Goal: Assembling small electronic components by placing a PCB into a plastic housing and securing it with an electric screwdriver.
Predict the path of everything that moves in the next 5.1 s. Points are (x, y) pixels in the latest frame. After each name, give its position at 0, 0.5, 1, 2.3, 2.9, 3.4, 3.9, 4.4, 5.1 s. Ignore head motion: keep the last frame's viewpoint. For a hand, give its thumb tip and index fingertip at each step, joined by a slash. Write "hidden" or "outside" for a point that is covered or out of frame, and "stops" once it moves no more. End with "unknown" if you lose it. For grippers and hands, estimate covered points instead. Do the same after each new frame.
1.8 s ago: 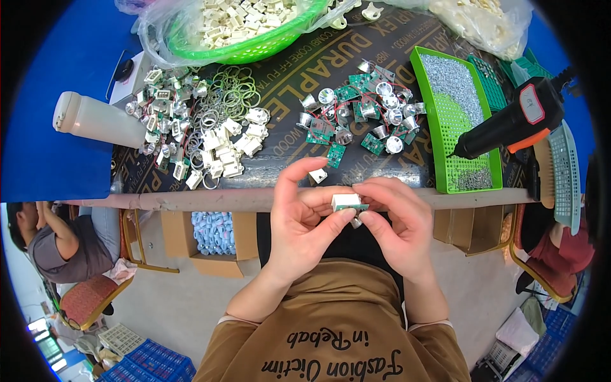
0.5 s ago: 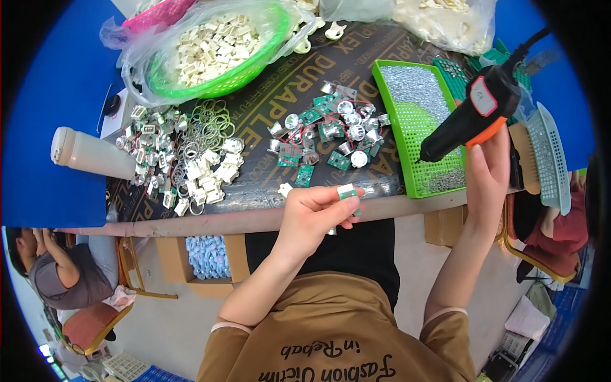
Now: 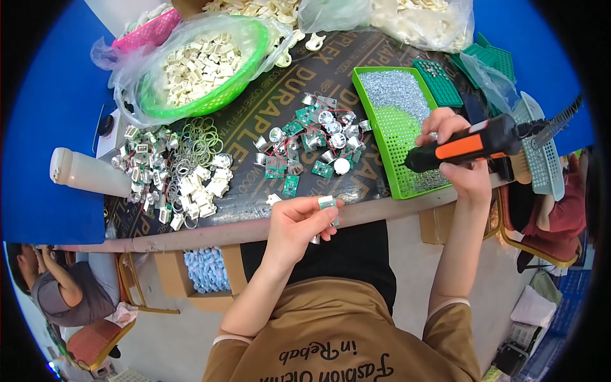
black and orange electric screwdriver: (468, 145) (480, 119) (475, 104) (480, 109) (373, 245) (351, 231) (356, 234) (368, 246) (435, 224)
white housing with green circuit board fitted: (327, 204) (329, 205) (328, 205) (332, 203) (339, 204) (341, 204) (339, 203) (341, 202) (343, 197)
left hand: (332, 210)/(338, 203) (334, 210)/(339, 203) (333, 211)/(339, 204) (335, 208)/(341, 201) (344, 212)/(349, 202) (345, 214)/(349, 204) (345, 211)/(350, 203) (343, 210)/(347, 207) (349, 208)/(352, 200)
right hand: (442, 170)/(445, 139) (469, 140)/(465, 81) (466, 97)/(454, 61) (539, 149)/(477, 68) (463, 365)/(459, 209) (449, 371)/(435, 197) (449, 374)/(425, 204) (441, 365)/(427, 225) (494, 350)/(516, 163)

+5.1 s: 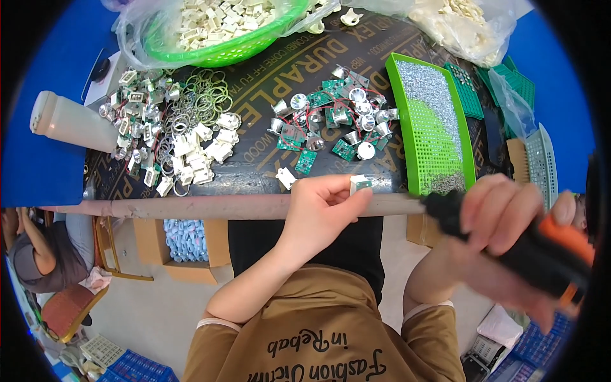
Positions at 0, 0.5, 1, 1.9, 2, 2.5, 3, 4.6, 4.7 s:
black and orange electric screwdriver: (516, 244) (493, 112) (490, 109) (500, 208) (497, 204) (487, 196) (483, 197) (477, 164) (476, 161)
white housing with green circuit board fitted: (360, 184) (353, 182) (352, 182) (353, 183) (353, 183) (353, 183) (352, 182) (127, 153) (118, 147)
left hand: (364, 197)/(367, 189) (361, 181)/(362, 175) (349, 177)/(362, 170) (355, 178)/(364, 174) (355, 178)/(365, 173) (358, 181)/(367, 173) (358, 180)/(367, 173) (151, 147)/(149, 133) (134, 140)/(132, 128)
right hand: (509, 360)/(567, 202) (520, 123)/(480, 84) (514, 117)/(474, 83) (561, 271)/(536, 145) (558, 281)/(529, 141) (540, 307)/(505, 136) (521, 310)/(482, 141) (464, 181)/(474, 130) (460, 176)/(474, 129)

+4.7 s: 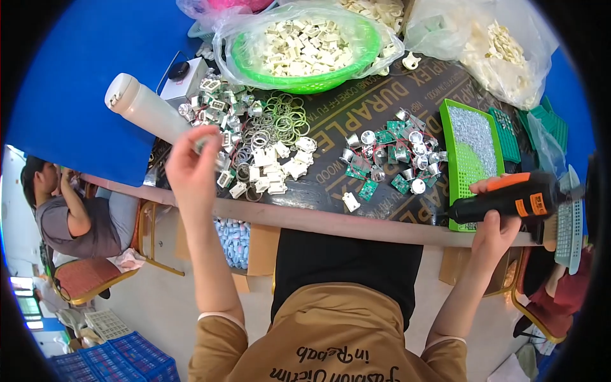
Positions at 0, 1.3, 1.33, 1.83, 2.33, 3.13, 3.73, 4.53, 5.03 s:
black and orange electric screwdriver: (506, 201) (502, 166) stops
white plastic housing: hidden hidden hidden (318, 147) (359, 203) (377, 223) (374, 226) (374, 230) (373, 234)
green circuit board with wired reflector: (368, 190) (368, 190) (369, 189) (381, 170) (395, 201) (390, 226) (386, 230) stops
left hand: (221, 142)/(220, 131) (303, 148)/(311, 146) (303, 146)/(310, 145) (304, 143)/(317, 126) (349, 201)/(357, 180) (374, 231)/(381, 187) (370, 231)/(376, 187) (377, 240)/(366, 187) (374, 241)/(362, 187)
right hand: (491, 212)/(507, 173) (386, 213)/(377, 198) (384, 210)/(374, 194) (386, 174)/(388, 164) (403, 201)/(399, 188) (400, 226)/(399, 217) (397, 229)/(396, 222) (394, 244)/(393, 237) (393, 246)/(392, 236)

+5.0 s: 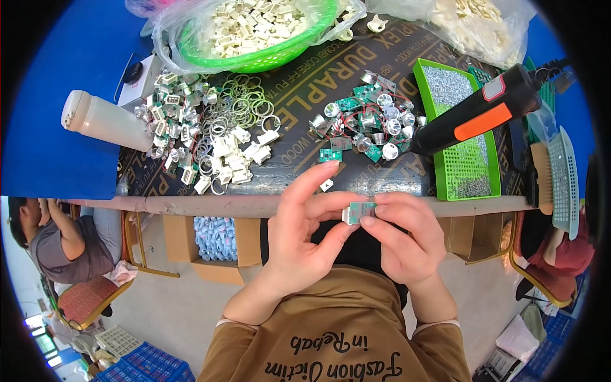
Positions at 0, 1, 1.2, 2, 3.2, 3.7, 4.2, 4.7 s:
white plastic housing: (348, 215) (356, 205) (359, 201) (367, 185) (366, 188) (367, 185) (367, 186) (366, 181)
green circuit board with wired reflector: (361, 212) (360, 213) (362, 208) (371, 194) (371, 192) stops
left hand: (352, 222)/(328, 164) (357, 215)/(299, 137) (358, 210)/(333, 126) (372, 200)/(378, 183) (369, 202)/(373, 195) (369, 197)/(378, 189) (371, 199)/(374, 189) (368, 194)/(375, 183)
right hand: (374, 226)/(371, 216) (377, 215)/(382, 193) (373, 216)/(374, 197) (379, 218)/(387, 189) (369, 214)/(369, 175) (370, 216)/(370, 174) (370, 212)/(370, 173) (432, 199)/(433, 180)

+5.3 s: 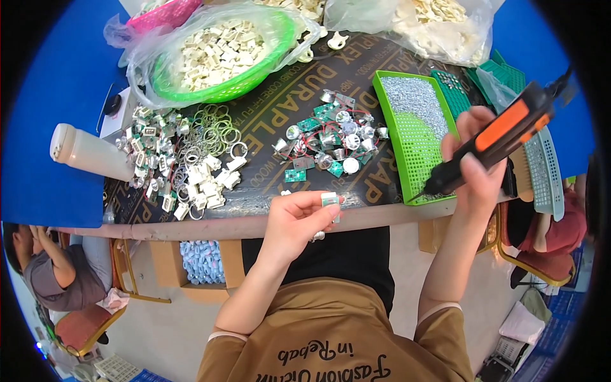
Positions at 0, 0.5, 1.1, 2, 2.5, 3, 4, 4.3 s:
black and orange electric screwdriver: (489, 141) (481, 92) (472, 101) (478, 106) (471, 228) (418, 241) (425, 246) (486, 214)
white plastic housing: (328, 198) (328, 198) (328, 197) (331, 199) (339, 199) (342, 202) (340, 200) (343, 197)
green circuit board with wired reflector: (331, 204) (331, 203) (330, 203) (334, 204) (345, 203) (348, 205) (347, 200) (349, 200)
left hand: (334, 209)/(339, 199) (333, 207)/(338, 200) (333, 207)/(338, 200) (335, 209)/(339, 199) (346, 211)/(348, 198) (347, 214)/(350, 201) (348, 206)/(347, 206) (351, 207)/(352, 200)
right hand: (464, 161)/(470, 108) (462, 101)/(462, 66) (453, 97)/(449, 79) (460, 88)/(458, 80) (534, 312)/(519, 166) (469, 373)/(466, 202) (468, 314)/(442, 223) (538, 316)/(543, 163)

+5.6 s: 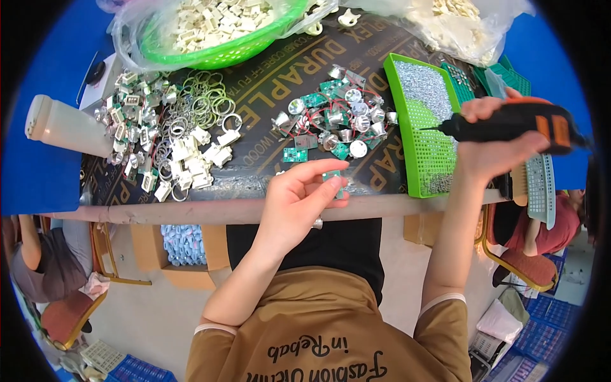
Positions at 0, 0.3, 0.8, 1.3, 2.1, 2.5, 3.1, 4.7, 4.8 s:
black and orange electric screwdriver: (511, 126) (495, 229) (467, 245) (455, 248) (470, 239) (475, 149) (474, 121) stops
white plastic housing: (330, 177) (334, 180) (333, 182) (332, 182) (335, 178) (314, 186) hidden hidden hidden
green circuit board with wired reflector: (335, 182) (339, 186) (339, 187) (338, 186) (339, 181) (319, 185) hidden hidden hidden
white plastic housing: (280, 174) (280, 174) (280, 174) (280, 174) (280, 174) (280, 174) (280, 174) (273, 193) (269, 194)
left hand: (336, 179)/(343, 163) (339, 182)/(348, 168) (341, 183)/(349, 171) (341, 184)/(347, 170) (341, 178)/(347, 171) (324, 193)/(327, 174) (139, 110)/(141, 97) (268, 197)/(281, 171) (267, 196)/(279, 168)
right hand: (548, 151)/(503, 87) (543, 302)/(538, 180) (498, 342)/(504, 214) (478, 251)/(461, 211) (489, 324)/(461, 202) (500, 173)/(467, 111) (352, 205)/(344, 196) (305, 163)/(298, 148) (307, 161)/(302, 150)

